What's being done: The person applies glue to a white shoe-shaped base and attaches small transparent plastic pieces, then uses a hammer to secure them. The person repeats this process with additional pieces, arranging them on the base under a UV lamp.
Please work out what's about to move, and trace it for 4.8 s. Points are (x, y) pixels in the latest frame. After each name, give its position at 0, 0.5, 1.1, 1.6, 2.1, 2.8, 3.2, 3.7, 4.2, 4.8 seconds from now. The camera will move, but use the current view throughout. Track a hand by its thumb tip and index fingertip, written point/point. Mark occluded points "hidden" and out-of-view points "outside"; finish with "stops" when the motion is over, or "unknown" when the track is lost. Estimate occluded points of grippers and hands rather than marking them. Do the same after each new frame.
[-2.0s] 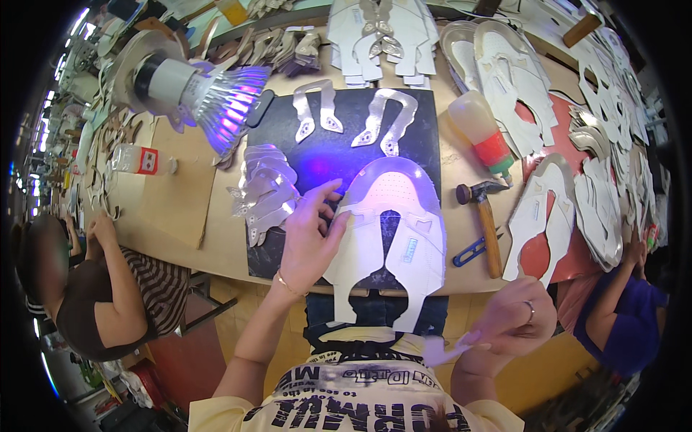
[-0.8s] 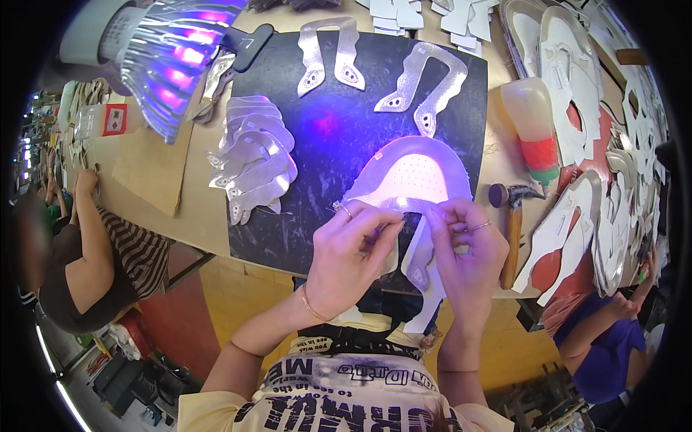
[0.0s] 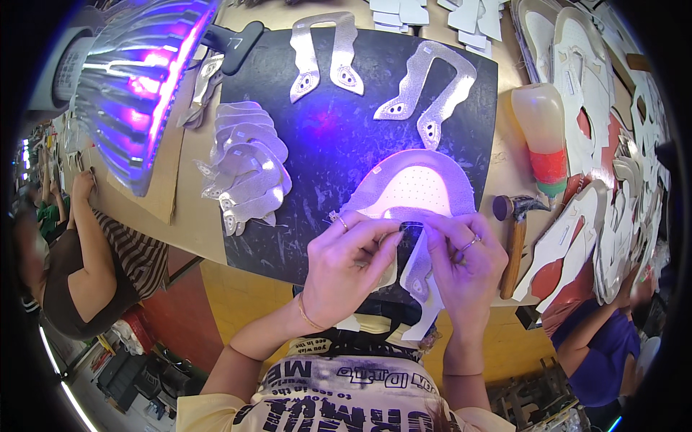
white shoe upper: (411, 200) (411, 200) (411, 200) (411, 200) (411, 200) (414, 231) (410, 224) stops
silver U-shaped eyelet piece: (411, 215) (411, 215) (405, 216) (406, 215) (404, 208) (405, 239) (395, 228) (390, 228) (387, 229) (397, 228)
left hand: (391, 240)/(396, 223) (386, 238)/(392, 220) (383, 239)/(388, 220) (387, 240)/(392, 219) (391, 235)/(390, 220) (363, 247)/(358, 225) (368, 267)/(378, 254) (366, 266)/(369, 242) (359, 265)/(360, 241) (354, 259)/(363, 239)
right hand: (433, 232)/(429, 209) (434, 233)/(425, 216) (414, 238)/(411, 212) (418, 249)/(408, 217) (426, 241)/(402, 207) (432, 261)/(444, 239) (405, 265)/(401, 235) (393, 273)/(399, 234) (390, 267)/(396, 226) (392, 264)/(388, 228)

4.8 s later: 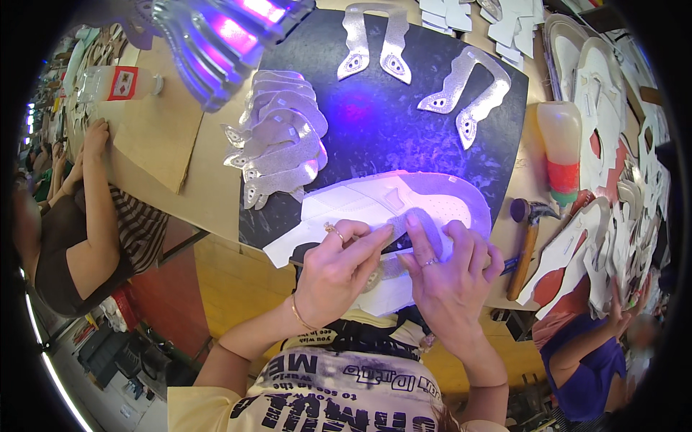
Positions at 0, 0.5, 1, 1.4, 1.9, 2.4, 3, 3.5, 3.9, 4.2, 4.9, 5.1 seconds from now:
left hand: (373, 247)/(387, 226) (380, 256)/(388, 239) (385, 249)/(385, 236) (377, 261)/(375, 245) (353, 274)/(363, 249) (376, 265)/(383, 250) (351, 274)/(363, 256) (351, 269)/(362, 253) (370, 282)/(365, 249) (375, 282)/(367, 246) (358, 271)/(354, 242) (360, 269)/(355, 238)
right hand: (409, 256)/(412, 218) (405, 262)/(409, 224) (411, 265)/(407, 228) (406, 258)/(404, 221) (400, 268)/(400, 231) (397, 268)/(401, 227) (396, 270)/(391, 238) (390, 274)/(395, 237) (395, 273)/(398, 236) (392, 273)/(399, 235) (367, 287)/(370, 246) (366, 285)/(370, 242)

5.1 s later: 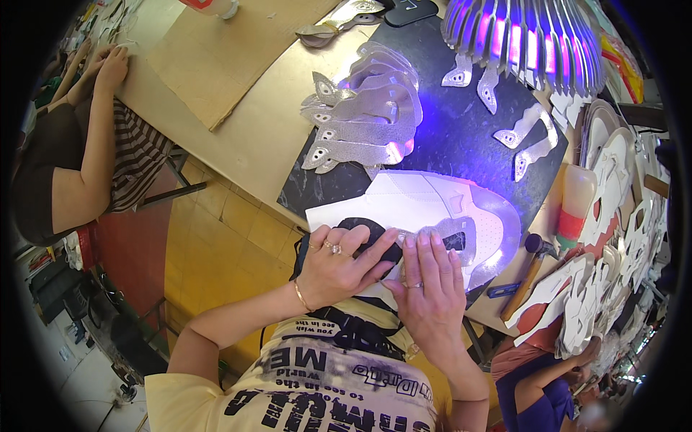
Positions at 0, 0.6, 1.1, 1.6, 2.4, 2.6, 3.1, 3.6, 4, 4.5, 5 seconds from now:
white shoe upper: (481, 231) (481, 231) (488, 224) (451, 177) (474, 200) (472, 202) (428, 213) (451, 214) (444, 218) (442, 219) (451, 219)
silver U-shaped eyelet piece: (454, 226) (454, 226) (473, 227) (454, 187) (463, 210) (462, 212) (432, 218) (442, 246) (432, 232) (431, 236) (430, 240)
left hand: (383, 262)/(394, 231) (380, 253)/(405, 226) (489, 201)/(490, 180) (403, 208)/(402, 154) (463, 188)/(471, 151) (488, 184)/(496, 158) (413, 230)/(432, 184) (428, 230)/(441, 182) (414, 245)/(436, 194) (409, 249)/(433, 221) (406, 253)/(429, 230)
right hand: (386, 280)/(407, 239) (382, 276)/(411, 233) (456, 277)/(496, 262) (503, 201)/(515, 173) (449, 250)/(447, 215) (465, 260)/(490, 242) (476, 226)/(489, 220) (445, 268)/(454, 265) (449, 242)/(467, 234) (452, 238)/(459, 240) (450, 240)/(456, 242)

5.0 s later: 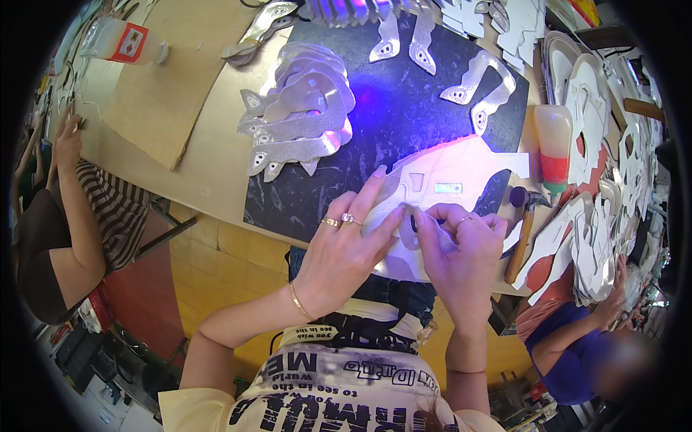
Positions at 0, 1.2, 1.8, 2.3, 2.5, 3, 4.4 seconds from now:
silver U-shaped eyelet piece: (407, 221) (406, 223) (412, 210) (413, 205) (413, 203) (417, 208) (403, 222)
left hand: (385, 240)/(401, 212) (374, 236)/(403, 201) (366, 235)/(402, 203) (366, 231)/(411, 205) (376, 230)/(413, 203) (375, 224)/(412, 200) (374, 220)/(375, 191)
right hand: (423, 217)/(431, 218) (431, 209)/(442, 209) (436, 208)/(444, 205) (434, 203)/(442, 200) (433, 203)/(444, 197) (433, 224)/(437, 215) (426, 234)/(444, 212)

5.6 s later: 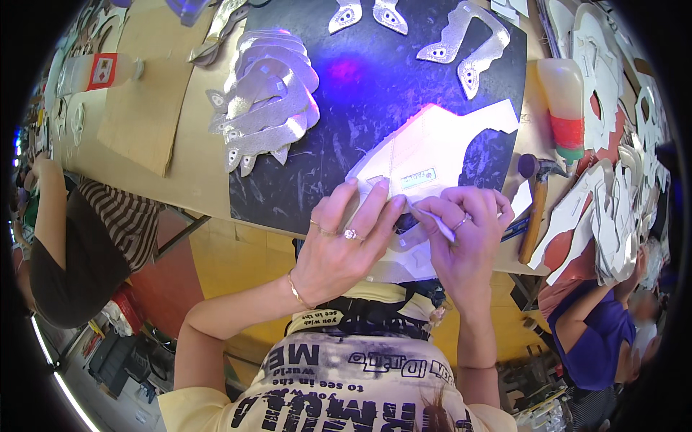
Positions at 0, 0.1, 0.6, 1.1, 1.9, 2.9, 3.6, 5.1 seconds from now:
silver U-shaped eyelet piece: (409, 207) (408, 203) (416, 197) (417, 194) (421, 184) (422, 190) (433, 185) (435, 181)
left hand: (371, 227)/(397, 202) (372, 226)/(395, 200) (371, 223)/(403, 196) (370, 222)/(413, 194) (360, 221)/(404, 190) (400, 227)/(415, 186) (403, 225)/(427, 186) (398, 202)/(426, 168)
right hand: (424, 213)/(427, 202) (424, 211)/(429, 203) (438, 196)/(447, 189) (435, 191)/(440, 186) (433, 191)/(439, 181) (437, 191)/(447, 177) (449, 189)/(453, 168) (448, 197)/(449, 166)

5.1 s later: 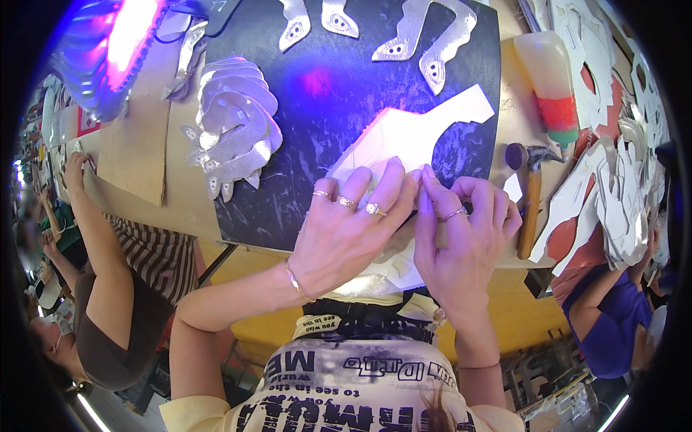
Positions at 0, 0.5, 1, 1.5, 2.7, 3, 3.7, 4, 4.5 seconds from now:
white shoe upper: (391, 157) (391, 157) (391, 157) (391, 157) (374, 152) stops
silver U-shaped eyelet piece: (416, 189) (414, 201) (404, 199) (387, 202) (389, 135) stops
hammer with wooden handle: (532, 194) (532, 194) (532, 194) (532, 194) (534, 183) (542, 190) (565, 278) (449, 186) (471, 231)
left hand: (381, 214)/(405, 177) (389, 229)/(405, 192) (373, 233)/(390, 202) (365, 224)/(355, 185) (391, 261)/(401, 209) (387, 252)/(400, 209) (396, 249)/(391, 222) stops
right hand: (431, 204)/(428, 173) (433, 215)/(425, 170) (427, 229)/(416, 195) (426, 207)/(416, 173) (521, 193)/(538, 190) (536, 203)/(552, 196) (536, 281)/(550, 253) (460, 212)/(471, 189) (451, 232)/(467, 207)

